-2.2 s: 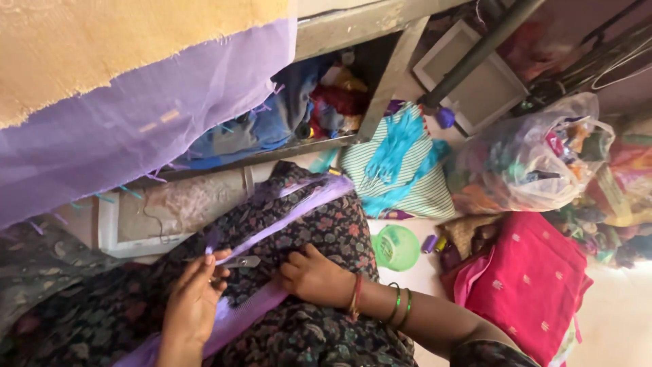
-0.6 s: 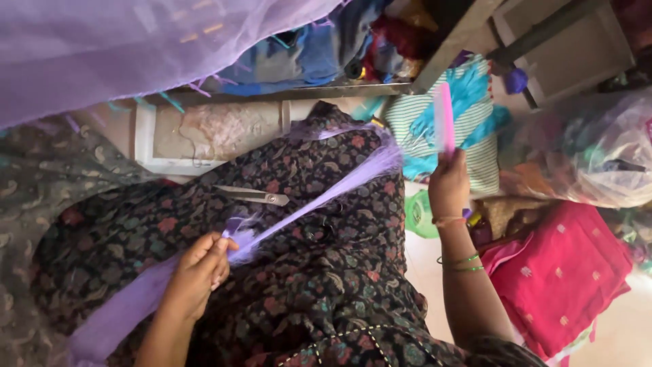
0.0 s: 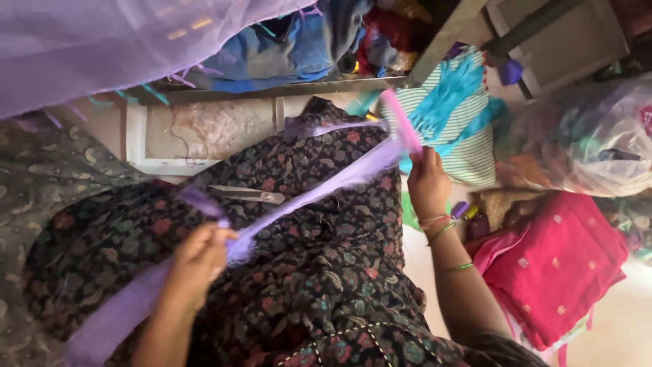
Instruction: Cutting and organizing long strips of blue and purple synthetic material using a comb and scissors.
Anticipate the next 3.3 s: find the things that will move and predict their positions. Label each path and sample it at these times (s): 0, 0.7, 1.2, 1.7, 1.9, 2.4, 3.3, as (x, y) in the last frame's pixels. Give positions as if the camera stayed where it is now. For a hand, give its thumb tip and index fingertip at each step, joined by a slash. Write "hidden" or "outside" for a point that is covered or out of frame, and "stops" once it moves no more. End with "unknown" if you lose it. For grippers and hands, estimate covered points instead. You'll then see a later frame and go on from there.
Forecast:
pink comb: (403, 126) (404, 128) (408, 126) (414, 139) (376, 159) (372, 157) (325, 220)
thin bundle of purple threads: (311, 196) (289, 197) (282, 196) (272, 199) (274, 198) (263, 199) (128, 211)
left hand: (218, 231)/(231, 235) (169, 232)/(181, 234) (165, 235)/(177, 237) (139, 237)/(153, 237) (144, 238)/(158, 240) (157, 237)/(171, 239) outside
right hand: (406, 162)/(413, 162) (424, 165)/(424, 161) (411, 163)/(416, 156) (415, 177)/(415, 169) (402, 196)/(397, 178) (412, 186)/(419, 171) (366, 204)/(362, 190)

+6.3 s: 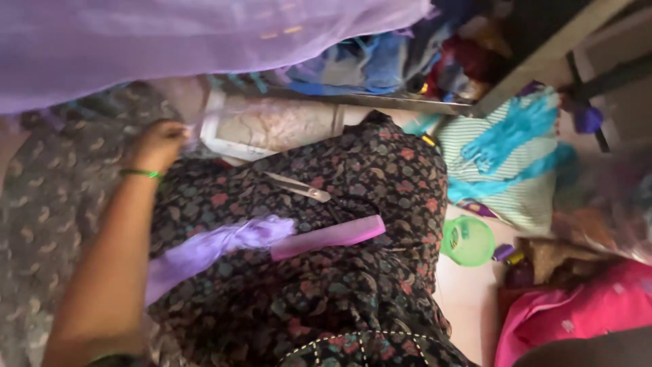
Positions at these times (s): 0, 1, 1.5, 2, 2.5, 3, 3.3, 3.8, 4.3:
thin bundle of purple threads: (192, 138) (347, 185) (258, 212) (224, 231) (263, 220) (232, 230) (232, 230) (230, 230) (245, 223)
metal scissors: (316, 194) (316, 194) (316, 194) (316, 194) (316, 194) (316, 194) (316, 194) (330, 188) (430, 185)
left hand: (189, 130)/(182, 122) (252, 208)/(256, 219) (192, 223)/(201, 233) (107, 249)/(85, 238) (348, 206)/(346, 193) (320, 196)/(319, 191) (316, 186)/(314, 182) (315, 188)/(312, 185) (326, 181)/(322, 177)

